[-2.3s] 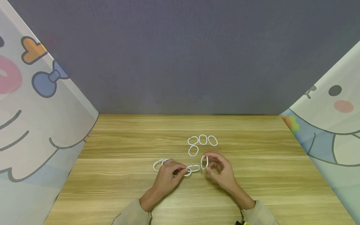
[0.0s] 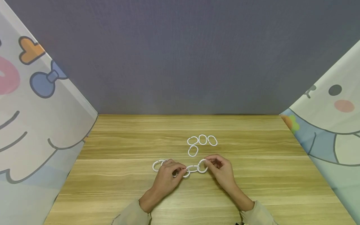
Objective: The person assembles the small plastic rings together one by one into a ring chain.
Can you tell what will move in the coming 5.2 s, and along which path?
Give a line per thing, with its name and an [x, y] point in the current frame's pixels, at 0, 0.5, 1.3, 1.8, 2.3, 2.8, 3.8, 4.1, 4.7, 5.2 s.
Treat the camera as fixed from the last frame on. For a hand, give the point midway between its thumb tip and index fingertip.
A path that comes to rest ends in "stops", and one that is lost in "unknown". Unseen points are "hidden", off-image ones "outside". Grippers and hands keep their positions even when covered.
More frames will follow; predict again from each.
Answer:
white plastic ring: [202, 166] [201, 163] [196, 167] [194, 170] stops
white plastic ring: [193, 151] [193, 151] [193, 151] [193, 151] [193, 151] [193, 151] [202, 158] stops
left hand: [186, 174] [180, 168] [188, 170] [189, 176] stops
right hand: [206, 164] [207, 164] [203, 169] [200, 173] [201, 168] [202, 161] [203, 168] [203, 166] [204, 162] [205, 161]

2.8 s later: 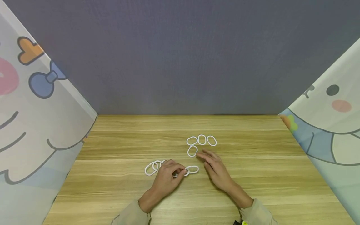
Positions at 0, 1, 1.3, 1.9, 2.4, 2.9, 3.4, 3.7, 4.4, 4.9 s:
white plastic ring: [192, 151] [201, 158] [204, 158] [203, 159] [204, 157] [201, 161] [197, 166] [199, 164] [201, 164] [202, 164]
right hand: [202, 161] [202, 168] [202, 166] [204, 162] [205, 161] [203, 164] [198, 169] [199, 169] [201, 165] [205, 162]

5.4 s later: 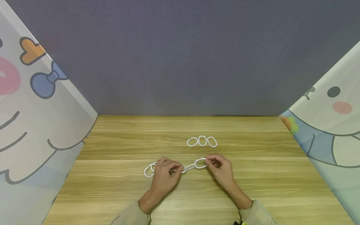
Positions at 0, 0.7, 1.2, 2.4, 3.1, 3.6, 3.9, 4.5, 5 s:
white plastic ring: [190, 167] [189, 171] [188, 175] stops
white plastic ring: [201, 163] [196, 166] [196, 170] stops
white plastic ring: [212, 142] [212, 142] [212, 142] [212, 142] [212, 142] [214, 147] [211, 150] [210, 152] [210, 155]
left hand: [182, 172] [187, 168] [190, 175] stops
right hand: [205, 163] [201, 169] [200, 170] [202, 167] [212, 154] [210, 157] stops

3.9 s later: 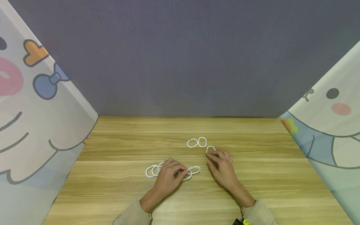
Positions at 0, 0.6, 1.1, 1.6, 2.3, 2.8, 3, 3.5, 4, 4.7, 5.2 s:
white plastic ring: [211, 151] [210, 153] [210, 156] [209, 155] [201, 163] [198, 166] [198, 167] [201, 164] stops
right hand: [208, 160] [209, 158] [209, 160] [210, 157] [201, 166] [198, 170] [198, 171] [199, 169] [200, 170] [205, 163] [205, 163]

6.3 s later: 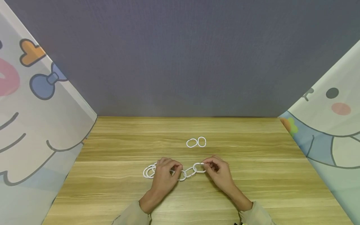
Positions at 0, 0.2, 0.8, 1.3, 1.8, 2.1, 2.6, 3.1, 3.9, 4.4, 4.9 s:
white plastic ring: [200, 167] [198, 168] [194, 171] stops
left hand: [181, 170] [183, 171] [186, 174] stops
right hand: [203, 168] [201, 169] [198, 173] [198, 173] [204, 163] [207, 150] [204, 141] [202, 141] [200, 141] [202, 143] [203, 146]

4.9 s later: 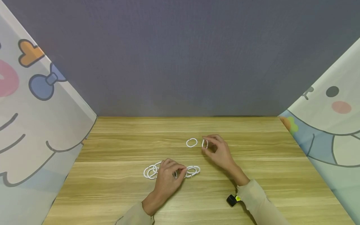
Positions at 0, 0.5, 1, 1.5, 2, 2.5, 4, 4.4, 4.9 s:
white plastic ring: [205, 144] [204, 149] [201, 157] [196, 164] [195, 166] [198, 165] [204, 166] [203, 166] [200, 166]
right hand: [203, 145] [204, 152] [201, 160] [197, 166] [195, 167] [198, 168] [208, 164] [208, 165] [205, 168]

